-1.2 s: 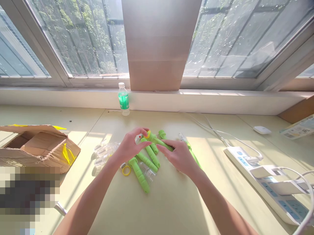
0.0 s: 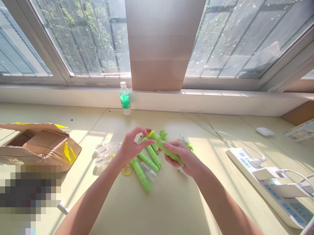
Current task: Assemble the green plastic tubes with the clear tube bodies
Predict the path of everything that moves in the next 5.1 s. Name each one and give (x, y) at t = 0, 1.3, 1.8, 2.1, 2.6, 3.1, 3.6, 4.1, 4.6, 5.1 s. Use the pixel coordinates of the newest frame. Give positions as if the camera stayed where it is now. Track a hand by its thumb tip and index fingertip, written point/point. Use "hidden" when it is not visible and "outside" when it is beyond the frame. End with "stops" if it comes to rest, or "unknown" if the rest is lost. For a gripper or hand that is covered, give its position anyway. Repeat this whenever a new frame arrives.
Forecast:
left hand: (155, 142)/(146, 138) (159, 144)/(148, 135) (157, 141)/(147, 135) (156, 140)/(146, 134) (155, 140)/(148, 136) (157, 142)/(149, 137) (157, 141)/(150, 137) (159, 147)/(151, 138) (154, 143)/(152, 139) (154, 142)/(150, 137)
right hand: (163, 142)/(164, 156) (161, 145)/(160, 145) (159, 142)/(157, 154) (157, 148)/(159, 147) (159, 147)/(158, 150) (160, 146)/(163, 152) (159, 146)/(157, 148) (159, 151)/(162, 147) (161, 148)/(159, 151) (160, 148)/(159, 147)

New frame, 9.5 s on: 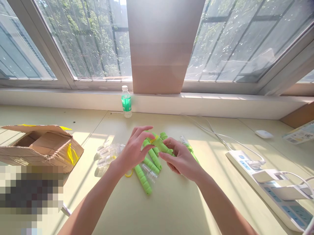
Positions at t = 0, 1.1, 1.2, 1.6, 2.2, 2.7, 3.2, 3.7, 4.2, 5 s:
green plastic tube: (165, 150) (165, 150) (165, 150) (164, 150) (164, 152) (165, 153) (178, 142) (176, 143) (179, 142) (172, 148)
yellow plastic ring: (156, 139) (155, 140) (156, 139) (156, 138) (155, 139) (153, 140) (171, 125) (168, 127) (171, 127) (161, 144)
white plastic insert: (180, 171) (180, 171) (180, 171) (180, 171) (180, 171) (180, 171) (180, 171) (184, 171) (173, 154) (148, 142)
left hand: (153, 144)/(155, 141) (156, 146)/(154, 141) (153, 144)/(153, 141) (155, 144)/(153, 141) (154, 144)/(152, 142) (151, 145)/(147, 146) (160, 156)/(160, 133) (181, 173)/(185, 163) (171, 159)/(175, 157) (151, 149)/(150, 141)
right hand: (159, 152)/(160, 150) (158, 151)/(160, 147) (159, 151)/(161, 147) (163, 145)/(159, 151) (163, 144)/(160, 157) (160, 148)/(157, 150) (177, 134)/(172, 139) (174, 136)/(171, 142) (177, 137)/(172, 137) (170, 153)/(164, 143)

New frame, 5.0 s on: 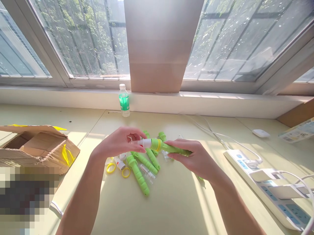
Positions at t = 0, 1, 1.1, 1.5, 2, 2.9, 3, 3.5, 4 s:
green plastic tube: (170, 149) (173, 140) (177, 137) (179, 137) (178, 137) (171, 139) (169, 141) (166, 149) (168, 144)
yellow plastic ring: (159, 145) (166, 132) (172, 128) (174, 127) (172, 127) (165, 135) (163, 136) (155, 144) (157, 139)
white plastic insert: (145, 143) (156, 121) (164, 114) (166, 113) (164, 113) (152, 126) (150, 129) (145, 138) (146, 135)
clear tube body: (166, 156) (166, 156) (166, 156) (166, 156) (167, 163) (133, 121) (132, 121) (143, 138) (142, 134)
left hand: (148, 150)/(147, 142) (164, 143)/(154, 115) (167, 148)/(160, 121) (158, 157)/(168, 154) (160, 165)/(168, 161) (132, 116)/(130, 118) (133, 117)/(131, 118) (145, 128)/(146, 136) (149, 133)/(149, 127)
right hand: (168, 153)/(162, 143) (170, 143)/(166, 134) (174, 140)/(171, 131) (176, 138)/(173, 130) (175, 139)/(172, 131) (170, 144)/(166, 135) (169, 146)/(165, 138) (166, 155)/(164, 147) (168, 148)/(164, 145)

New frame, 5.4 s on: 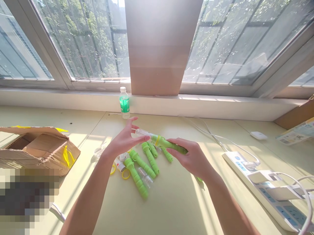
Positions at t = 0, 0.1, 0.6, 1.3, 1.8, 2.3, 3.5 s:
green plastic tube: (169, 145) (169, 146) (171, 148) (158, 154) (150, 160) (152, 160) (151, 166)
yellow plastic ring: (158, 141) (157, 142) (160, 142) (149, 146) (145, 152) (149, 153) (148, 156)
white plastic insert: (147, 136) (147, 137) (150, 136) (142, 139) hidden hidden hidden
clear tube body: (143, 134) (143, 135) (146, 134) (140, 138) (139, 145) (144, 146) (143, 149)
left hand: (149, 137)/(141, 121) (147, 132)/(143, 125) (151, 137)/(149, 126) (143, 124)/(140, 133) (139, 121)/(133, 137) (149, 126)/(143, 141) (151, 130)/(141, 142)
right hand: (169, 149)/(165, 144) (168, 149)/(164, 144) (170, 150)/(165, 150) (156, 153)/(152, 159) (142, 165)/(152, 170) (148, 163)/(157, 166) (140, 176)/(154, 175)

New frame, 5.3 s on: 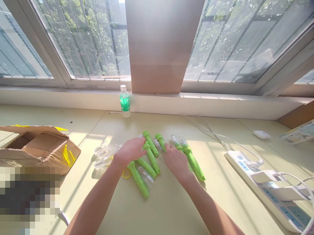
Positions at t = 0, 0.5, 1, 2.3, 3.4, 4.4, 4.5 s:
green plastic tube: (163, 145) (167, 144) (169, 145) (164, 146) (167, 147) (170, 147) (171, 148)
yellow plastic ring: (127, 174) (128, 177) (130, 179) (152, 138) (153, 134) (158, 131) (158, 131)
left hand: (151, 150)/(145, 147) (142, 165)/(138, 172) (124, 183)/(127, 191) (156, 146)/(152, 142) (156, 145)/(151, 137) (161, 142)/(152, 136) (162, 143)/(153, 135)
right hand: (168, 153)/(166, 151) (169, 152)/(169, 149) (169, 149)/(170, 147) (171, 153)/(165, 148) (166, 154)/(162, 156) (165, 151)/(159, 140) (165, 151)/(159, 140)

